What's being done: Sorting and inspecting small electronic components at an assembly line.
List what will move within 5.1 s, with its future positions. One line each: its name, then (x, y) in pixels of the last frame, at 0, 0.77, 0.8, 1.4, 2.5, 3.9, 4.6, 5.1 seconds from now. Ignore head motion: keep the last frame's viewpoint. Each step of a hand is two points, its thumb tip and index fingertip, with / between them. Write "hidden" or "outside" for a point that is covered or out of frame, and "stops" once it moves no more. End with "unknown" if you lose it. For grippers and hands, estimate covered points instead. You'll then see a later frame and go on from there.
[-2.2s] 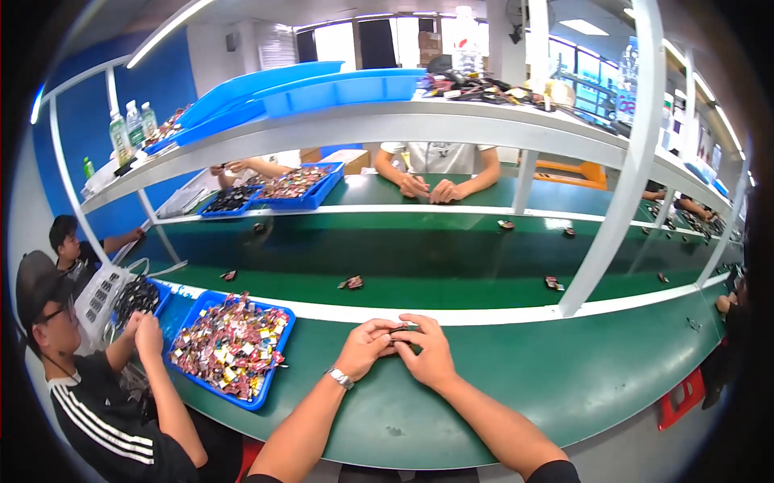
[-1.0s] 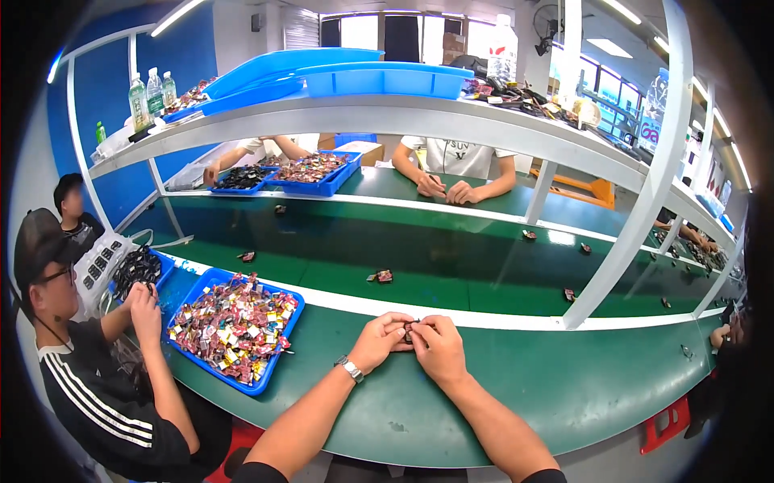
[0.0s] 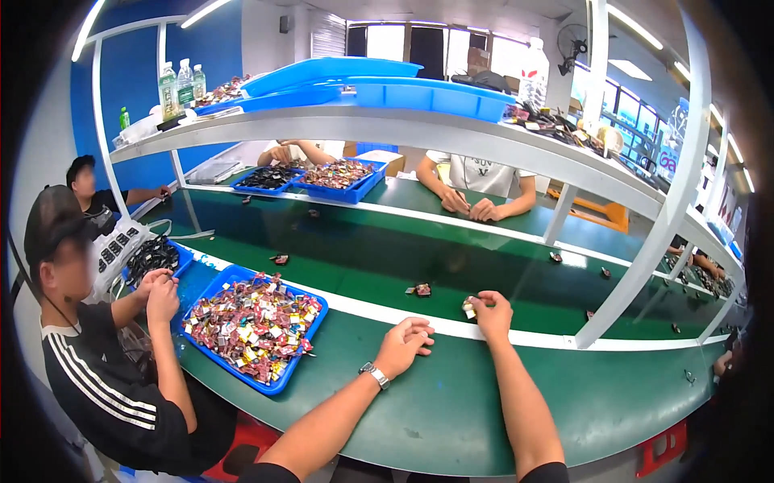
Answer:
small black and red electronic component: (470, 308) (557, 317) stops
small black and red electronic component: (421, 290) (417, 322) (418, 331) (448, 350) (442, 353) (435, 347) stops
left hand: (423, 333)/(427, 325) (408, 321)/(408, 321) (404, 319)/(405, 320) (425, 344)/(433, 331) (425, 349)/(434, 340) (420, 344)/(426, 336) stops
right hand: (473, 299)/(481, 296) (438, 328)/(445, 303) (441, 338)/(445, 311) (445, 360)/(440, 340) (435, 362)/(434, 358) (429, 358)/(428, 346) (431, 352)/(431, 342) (434, 349)/(436, 341)

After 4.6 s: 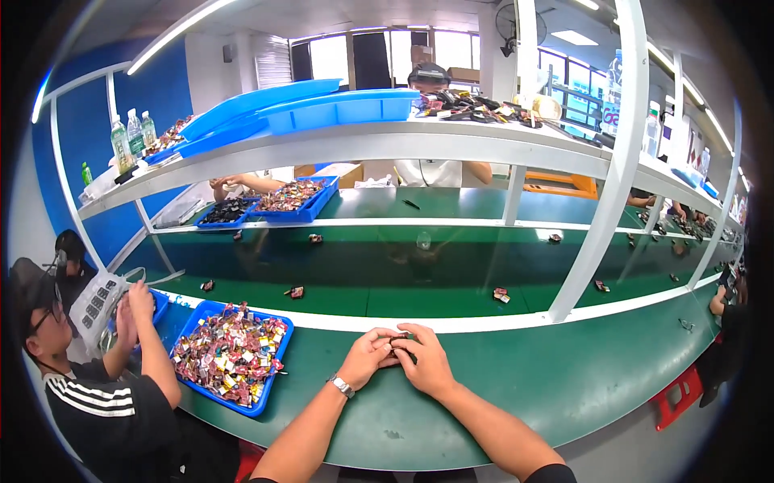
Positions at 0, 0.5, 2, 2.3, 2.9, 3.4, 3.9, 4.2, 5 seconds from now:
small black and red electronic component: (398, 342) (396, 345) (443, 303) (471, 299) stops
small black and red electronic component: (295, 292) (295, 292) (295, 292) (295, 292) (343, 313) (385, 358) (397, 346) (400, 352) (404, 349)
left hand: (390, 343)/(394, 334) (390, 343)/(396, 334) (389, 334)/(389, 333) (373, 325)/(370, 336) (351, 317)/(352, 327) (391, 345)/(400, 336) (393, 350)/(400, 333) (394, 352)/(403, 336) (395, 354)/(402, 339)
right hand: (398, 352)/(396, 342) (401, 349)/(401, 341) (442, 295)/(447, 292) (387, 293)/(393, 280) (382, 318)/(387, 294) (413, 361)/(406, 330) (408, 353)/(403, 343) (409, 357)/(408, 351) (405, 359)/(403, 353)

